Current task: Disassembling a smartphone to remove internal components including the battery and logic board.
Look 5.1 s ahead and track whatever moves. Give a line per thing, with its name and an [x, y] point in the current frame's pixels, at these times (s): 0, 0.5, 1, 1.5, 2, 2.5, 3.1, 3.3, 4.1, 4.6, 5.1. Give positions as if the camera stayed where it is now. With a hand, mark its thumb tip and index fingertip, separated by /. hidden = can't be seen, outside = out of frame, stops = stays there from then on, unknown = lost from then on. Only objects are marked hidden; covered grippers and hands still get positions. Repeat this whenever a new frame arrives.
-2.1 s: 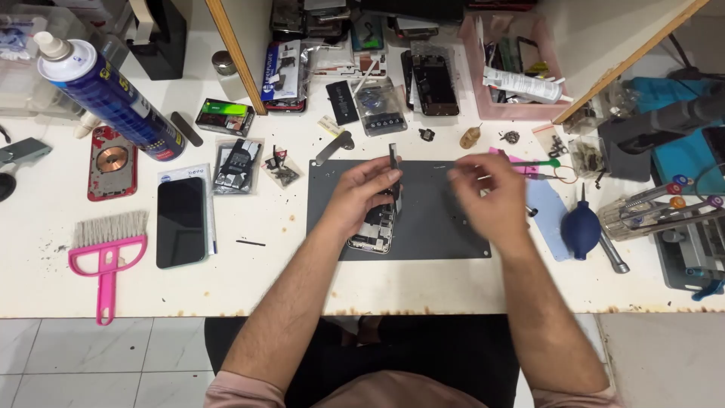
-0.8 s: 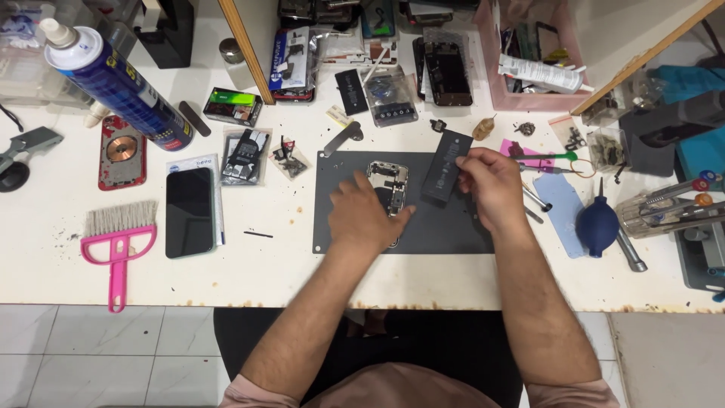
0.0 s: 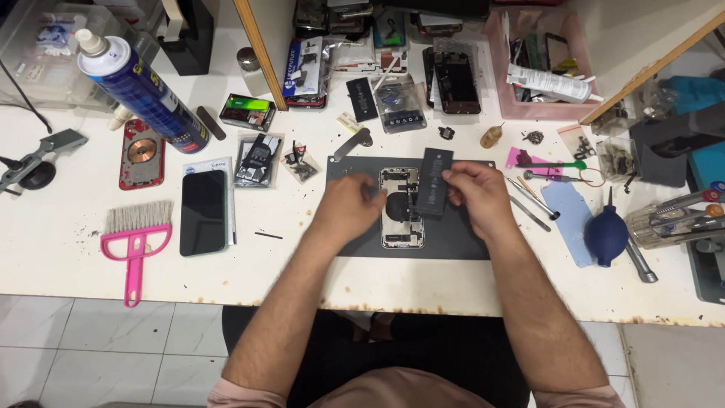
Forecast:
black phone battery: [434, 182] [403, 193] [396, 201] [400, 202] [400, 204] [396, 206] stops
left hand: [384, 194]/[370, 185] [385, 198]/[391, 191] [388, 194]/[388, 193] [389, 198]/[378, 169] [394, 241]/[402, 175] [395, 240]/[398, 173] [394, 238]/[397, 184] stops
right hand: [446, 173]/[447, 173] [416, 189]/[417, 184] [412, 190]/[411, 184] [413, 189]/[414, 182] [413, 192]/[409, 184] [425, 181]/[425, 174] [426, 213]/[420, 208] [424, 212]/[418, 207] [421, 218]/[414, 211] stops

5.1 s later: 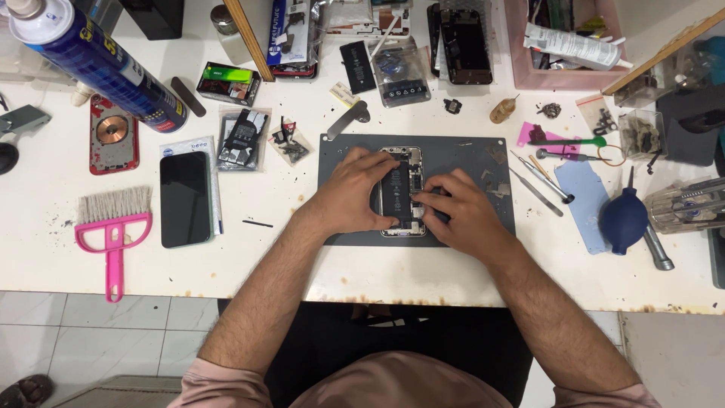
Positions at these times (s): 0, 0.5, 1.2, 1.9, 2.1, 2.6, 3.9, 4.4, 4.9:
opened smartphone chassis: [401, 192] [401, 192] [402, 192] [403, 192] [402, 193] [402, 193] [401, 192] [398, 184] [400, 147]
black phone battery: [395, 194] [396, 194] [396, 194] [396, 194] [395, 195] [396, 194] [395, 194] [393, 187] [394, 153]
left hand: [394, 223]/[397, 165] [393, 224]/[396, 164] [395, 227]/[396, 164] [397, 227]/[397, 163] [396, 228]/[396, 165] [394, 223]/[395, 166] [369, 176]/[368, 167] [374, 178]/[369, 186] [400, 160]/[405, 157]
right hand: [426, 205]/[417, 199] [425, 207]/[414, 200] [426, 211]/[416, 200] [430, 206]/[418, 190] [430, 207]/[419, 191] [430, 207]/[419, 194] [420, 203]/[425, 178] [379, 215]/[433, 165] [421, 192]/[429, 129]

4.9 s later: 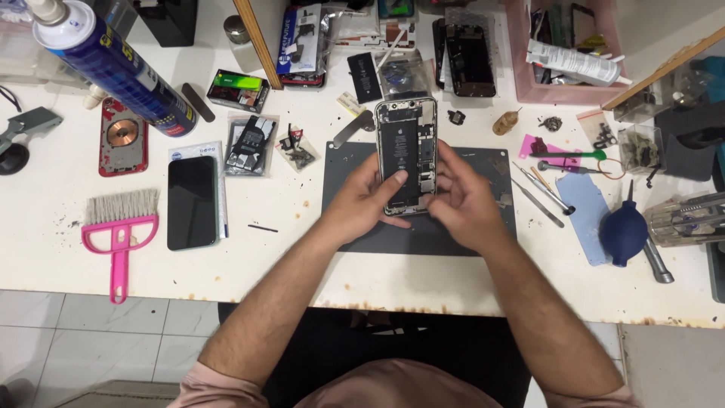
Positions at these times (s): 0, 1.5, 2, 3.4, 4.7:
opened smartphone chassis: [407, 156] [414, 164] [413, 163] [396, 175] [399, 175]
black phone battery: [400, 162] [406, 169] [405, 168] [391, 182] [392, 181]
left hand: [406, 169]/[411, 166] [412, 186]/[415, 174] [412, 186]/[416, 177] [382, 160]/[388, 173] [382, 167]/[389, 166]
right hand: [426, 201]/[435, 139] [424, 181]/[426, 152] [429, 184]/[429, 155] [408, 199]/[414, 163] [415, 192]/[416, 167]

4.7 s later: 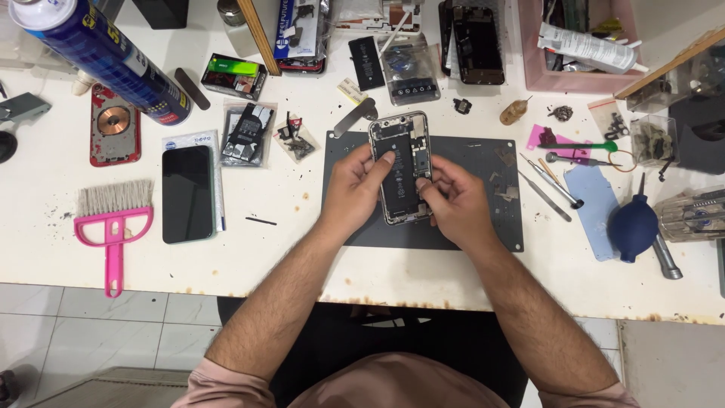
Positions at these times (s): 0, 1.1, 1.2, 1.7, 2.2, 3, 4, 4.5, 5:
opened smartphone chassis: [402, 168] [412, 192] [413, 191] [415, 189] [415, 189] [415, 191] [411, 190] [413, 189] [416, 187]
black phone battery: [395, 173] [411, 198] [411, 197] [411, 195] [413, 195] [412, 197] [408, 197] [410, 195] [413, 193]
phone screen assembly: [479, 46] [479, 46] [479, 46] [479, 46] [475, 43] [439, 127] [400, 126] [411, 136] [415, 140]
left hand: [385, 159]/[392, 157] [397, 221]/[402, 154] [397, 219]/[401, 155] [401, 219]/[398, 158] [403, 221]/[400, 161] [384, 164]/[366, 119] [378, 143]/[377, 127] [390, 147]/[389, 131] [393, 149]/[393, 133]
right hand: [418, 185]/[420, 159] [426, 224]/[415, 166] [425, 224]/[416, 163] [469, 69]/[501, 52] [457, 71]/[488, 74] [460, 171]/[461, 101] [432, 196]/[427, 179] [455, 174]/[458, 158] [445, 214]/[446, 168]

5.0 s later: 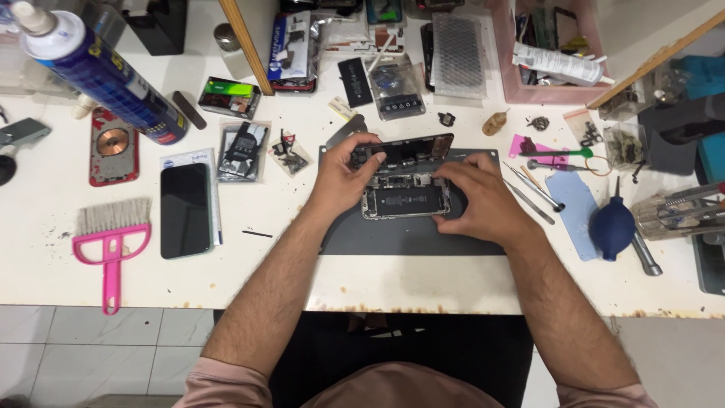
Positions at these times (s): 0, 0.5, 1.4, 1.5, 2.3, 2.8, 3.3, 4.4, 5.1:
phone screen assembly: [403, 151] [399, 147] [399, 129] [401, 114] [393, 127] [455, 48] [461, 58] stops
small metal bracket: hidden hidden hidden hidden hidden hidden hidden [439, 170] [408, 184]
left hand: [383, 160]/[383, 145] [377, 159]/[377, 145] [353, 132]/[353, 109] [351, 137]/[349, 108] [356, 128]/[350, 110] [372, 152]/[373, 136] [371, 151]/[372, 142] [403, 173]/[404, 174] [405, 176]/[406, 184]
right hand: [435, 221]/[435, 176] [479, 177]/[491, 123] [439, 118]/[431, 101] [442, 107]/[434, 89] [401, 164]/[411, 101] [447, 74]/[476, 72] [484, 112]/[494, 99] [446, 174]/[445, 161] [412, 188]/[404, 179]

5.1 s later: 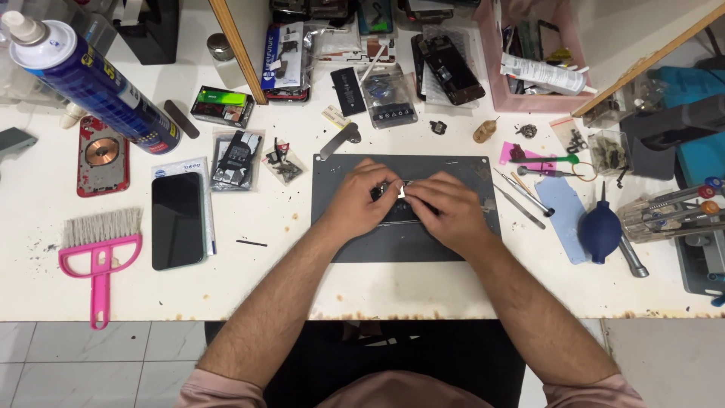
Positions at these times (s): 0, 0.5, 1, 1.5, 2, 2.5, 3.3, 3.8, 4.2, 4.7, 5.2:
gray precision screwdriver: [546, 172] [546, 172] [546, 172] [546, 172] [546, 172] [546, 172] [535, 169] [571, 178] [557, 208] [549, 212] [547, 211]
left hand: [400, 183]/[400, 191] [390, 176]/[390, 178] [389, 179]/[389, 180] [397, 197]/[399, 191] [397, 201]/[400, 194] [395, 196]/[398, 191] [412, 222]/[404, 175] [402, 229]/[404, 175] stops
right hand: [406, 195]/[399, 187] [417, 189]/[412, 185] [411, 194]/[406, 187] [418, 195]/[411, 187] [418, 197]/[411, 189] [426, 187]/[421, 178] [552, 179]/[544, 166] [552, 182]/[551, 170] [526, 217]/[551, 193] [519, 226]/[600, 200] [517, 225]/[589, 197]

